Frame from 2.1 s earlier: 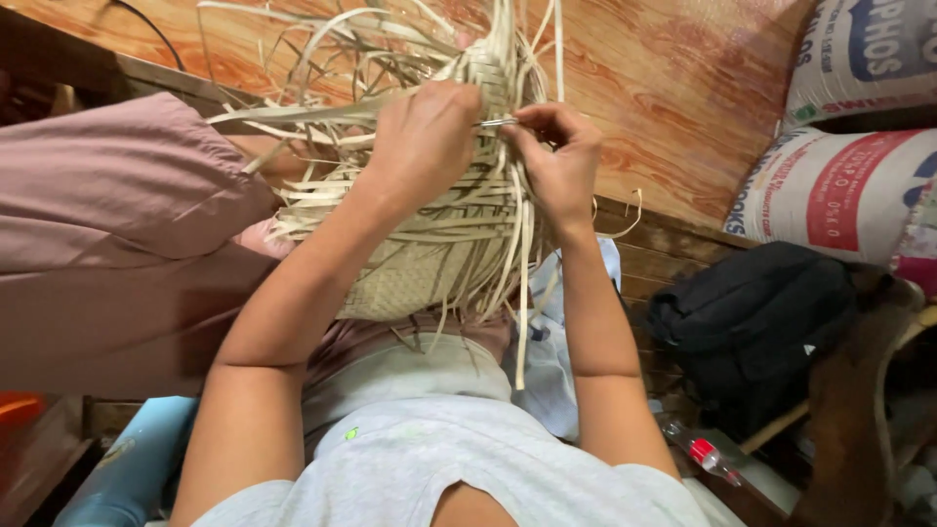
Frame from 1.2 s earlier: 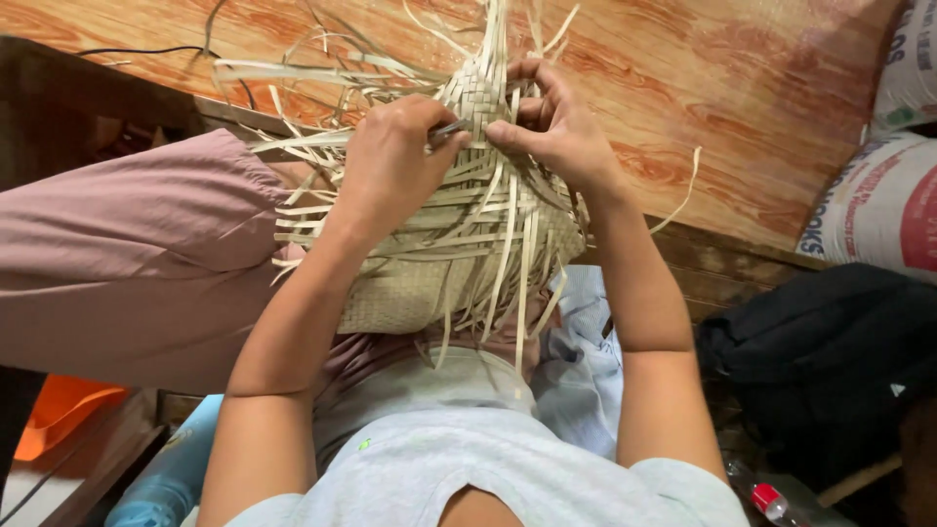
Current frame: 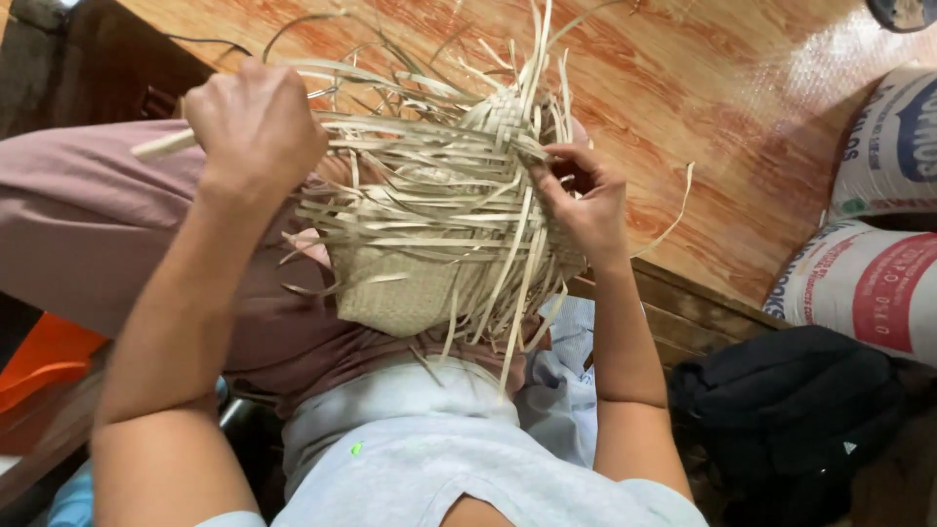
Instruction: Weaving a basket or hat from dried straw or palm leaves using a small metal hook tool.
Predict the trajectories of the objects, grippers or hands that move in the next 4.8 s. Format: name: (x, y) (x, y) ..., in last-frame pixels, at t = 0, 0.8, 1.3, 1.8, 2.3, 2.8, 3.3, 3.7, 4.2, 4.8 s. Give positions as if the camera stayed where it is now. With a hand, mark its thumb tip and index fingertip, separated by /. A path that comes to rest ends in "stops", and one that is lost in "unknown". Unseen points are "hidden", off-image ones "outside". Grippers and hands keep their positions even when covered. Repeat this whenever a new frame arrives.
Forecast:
partly woven straw basket: (447, 222) (453, 223) (452, 237) (458, 244) (456, 235) stops
metal hook tool with pale handle: (242, 120) (157, 45) (505, 172) (512, 187) (485, 150) (473, 134) (470, 129) (422, 98) (386, 69) (480, 109)
left hand: (292, 118)/(273, 116) (215, 70)/(204, 61) (498, 152)/(488, 143) (498, 139)/(507, 125) (504, 167)/(498, 148) (493, 161)/(488, 155) (471, 150)/(451, 144) (424, 135)/(416, 128) (382, 108)/(383, 106) (489, 137)/(461, 131)
right hand: (529, 175)/(536, 152) (508, 176)/(520, 137) (499, 188)/(532, 141) (505, 179)/(525, 135) (514, 161)/(523, 151) (529, 190)/(535, 180) (505, 185)/(516, 155) (508, 191)/(521, 167) (510, 199)/(522, 164) (511, 165)/(541, 100)

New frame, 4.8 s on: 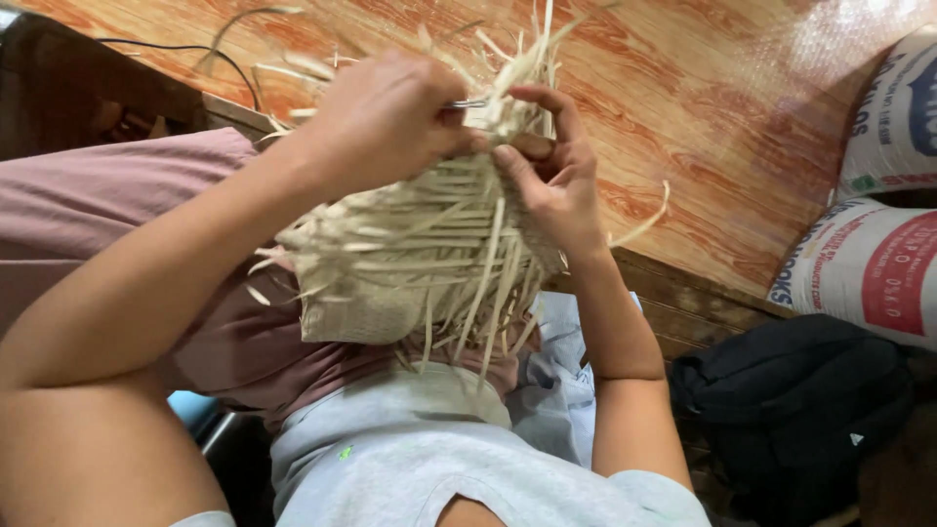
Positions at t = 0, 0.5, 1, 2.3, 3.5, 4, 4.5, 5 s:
partly woven straw basket: (433, 234) (443, 238) (459, 248) (471, 240) (467, 240) stops
metal hook tool with pale handle: (457, 105) (470, 138) hidden (502, 175) (504, 178) (508, 181) (497, 179) (509, 188)
left hand: (468, 134)/(439, 129) (483, 183)/(479, 165) (510, 119)/(477, 149) (459, 177)/(486, 166) (485, 171)/(495, 171) (495, 181)/(489, 171) (479, 170)/(471, 170) (502, 178)/(486, 179)
right hand: (492, 162)/(519, 93) (524, 199)/(549, 117) (549, 202)/(558, 175) (552, 191)/(559, 212) (533, 198)/(541, 206) (538, 207)/(532, 197) (529, 208)/(525, 181) (539, 176)/(543, 182)

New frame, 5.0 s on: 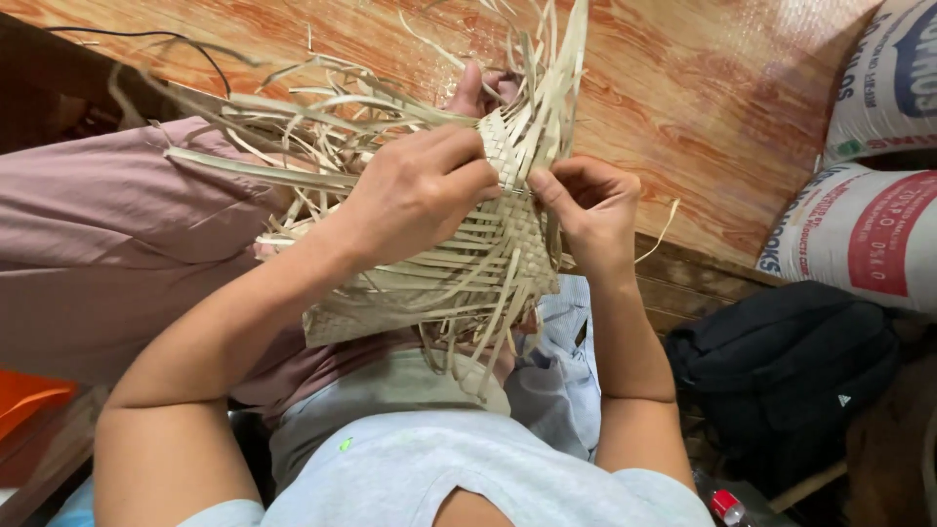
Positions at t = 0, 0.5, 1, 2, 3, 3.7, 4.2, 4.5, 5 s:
left hand: (500, 180)/(482, 180) (499, 184)/(489, 182) (495, 186)/(490, 181) (467, 179)/(495, 179) (443, 187)/(500, 184) (451, 190)/(475, 188) (449, 195)/(478, 194) (445, 185)/(471, 183) (461, 175)/(459, 183)
right hand: (537, 173)/(542, 179) (721, 35)/(735, 19) unknown

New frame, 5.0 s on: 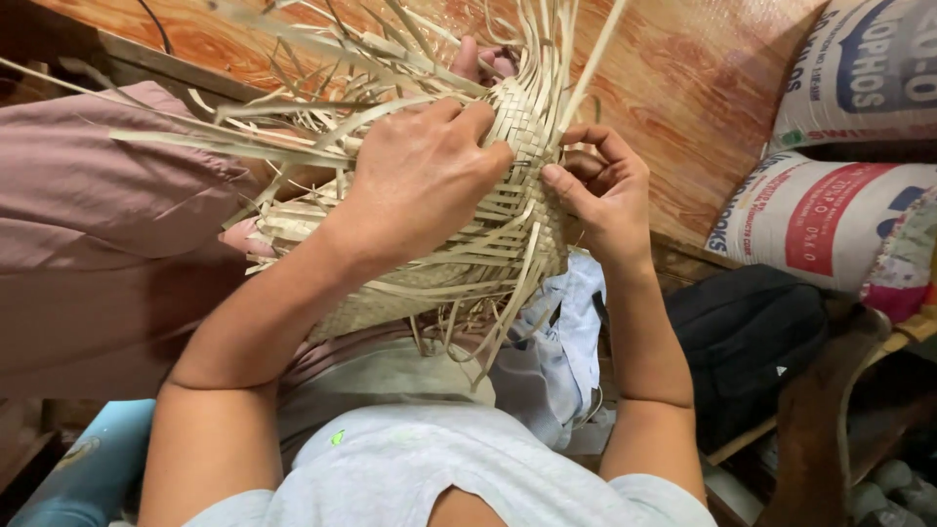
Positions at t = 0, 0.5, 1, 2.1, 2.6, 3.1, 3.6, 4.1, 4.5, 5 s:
partly woven straw basket: (461, 246) (469, 234) (465, 231) (439, 241) (468, 249) (504, 231) (521, 227) (531, 222) (534, 223) (514, 223)
metal hook tool with pale handle: (513, 173) (519, 168) (522, 168) (480, 158) (493, 159) (427, 156) (155, 94) outside outside outside
left hand: (466, 156)/(462, 165) (489, 157)/(512, 161) (488, 158)/(512, 165) (484, 175)/(501, 162) (500, 166)/(500, 157) (433, 165)/(426, 153) (224, 78)/(198, 95) (119, 59)/(15, 7) (121, 60)/outside (79, 8)/outside
right hand: (550, 176)/(565, 142) (559, 186)/(577, 153) (561, 209)/(573, 186) (573, 182)/(585, 166) (562, 161)/(601, 156) (520, 177)/(557, 159) (535, 184)/(564, 164) (540, 191)/(567, 165) (544, 192)/(562, 176) (553, 164)/(543, 165)

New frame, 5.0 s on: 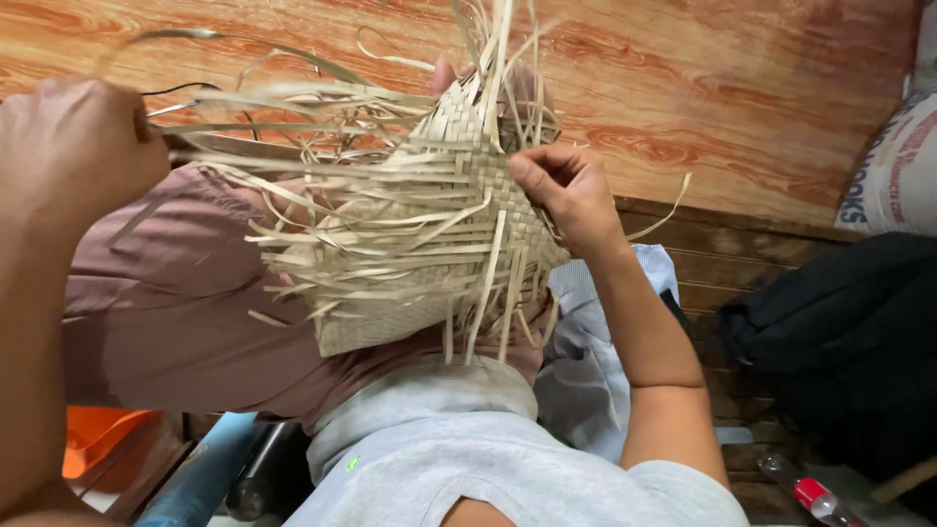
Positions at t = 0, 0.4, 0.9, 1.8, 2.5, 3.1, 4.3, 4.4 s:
partly woven straw basket: (432, 231) (412, 242) (346, 279) (449, 263) (440, 249) stops
metal hook tool with pale handle: (154, 113) (196, 153) (88, 237) hidden (361, 179) hidden (460, 167) (465, 162)
left hand: (138, 136)/(118, 132) (181, 155)/(166, 152) (170, 159)/(86, 133) (458, 163)/(467, 171) (395, 166)/(405, 180) (410, 159)/(404, 173) (440, 158)/(458, 160) (443, 154)/(459, 159)
right hand: (516, 167)/(510, 169) (505, 144)/(503, 161) (550, 146)/(546, 130) (565, 153)/(561, 144) (485, 161)/(496, 163) (491, 163)/(502, 161) (726, 153)/(700, 111) (545, 182)/(528, 147)

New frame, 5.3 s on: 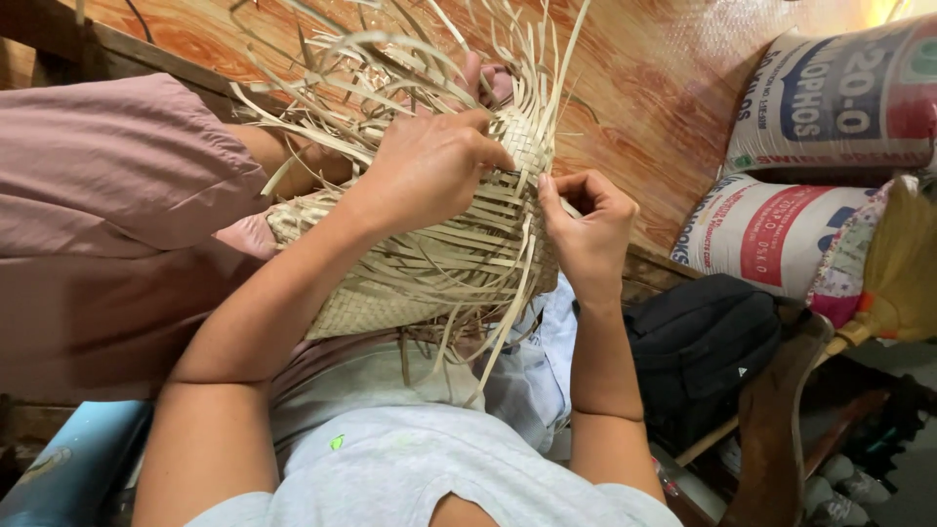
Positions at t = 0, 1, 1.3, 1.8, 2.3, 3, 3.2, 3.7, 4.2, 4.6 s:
partly woven straw basket: (447, 246) (455, 257) (456, 262) (458, 264) (455, 255) (466, 249) (459, 240) (454, 226) (461, 229) (462, 229)
metal hook tool with pale handle: (492, 173) (493, 183) (495, 180) (492, 190) (465, 169) (483, 142) (487, 138) outside outside outside
left hand: (474, 152)/(504, 170) (476, 179)/(469, 180) (461, 181)/(461, 195) (468, 197)/(471, 202) (478, 184)/(478, 172) (487, 158)/(477, 149) (500, 154)/(492, 142) outside outside outside
right hand: (543, 181)/(546, 188) (526, 160)/(530, 164) (518, 151)/(516, 154) (527, 173)/(543, 154) (534, 163)/(574, 137) (557, 194)/(591, 160) (527, 171)/(555, 131) (531, 184)/(554, 177) (529, 192)/(547, 175) (522, 200)/(544, 191)

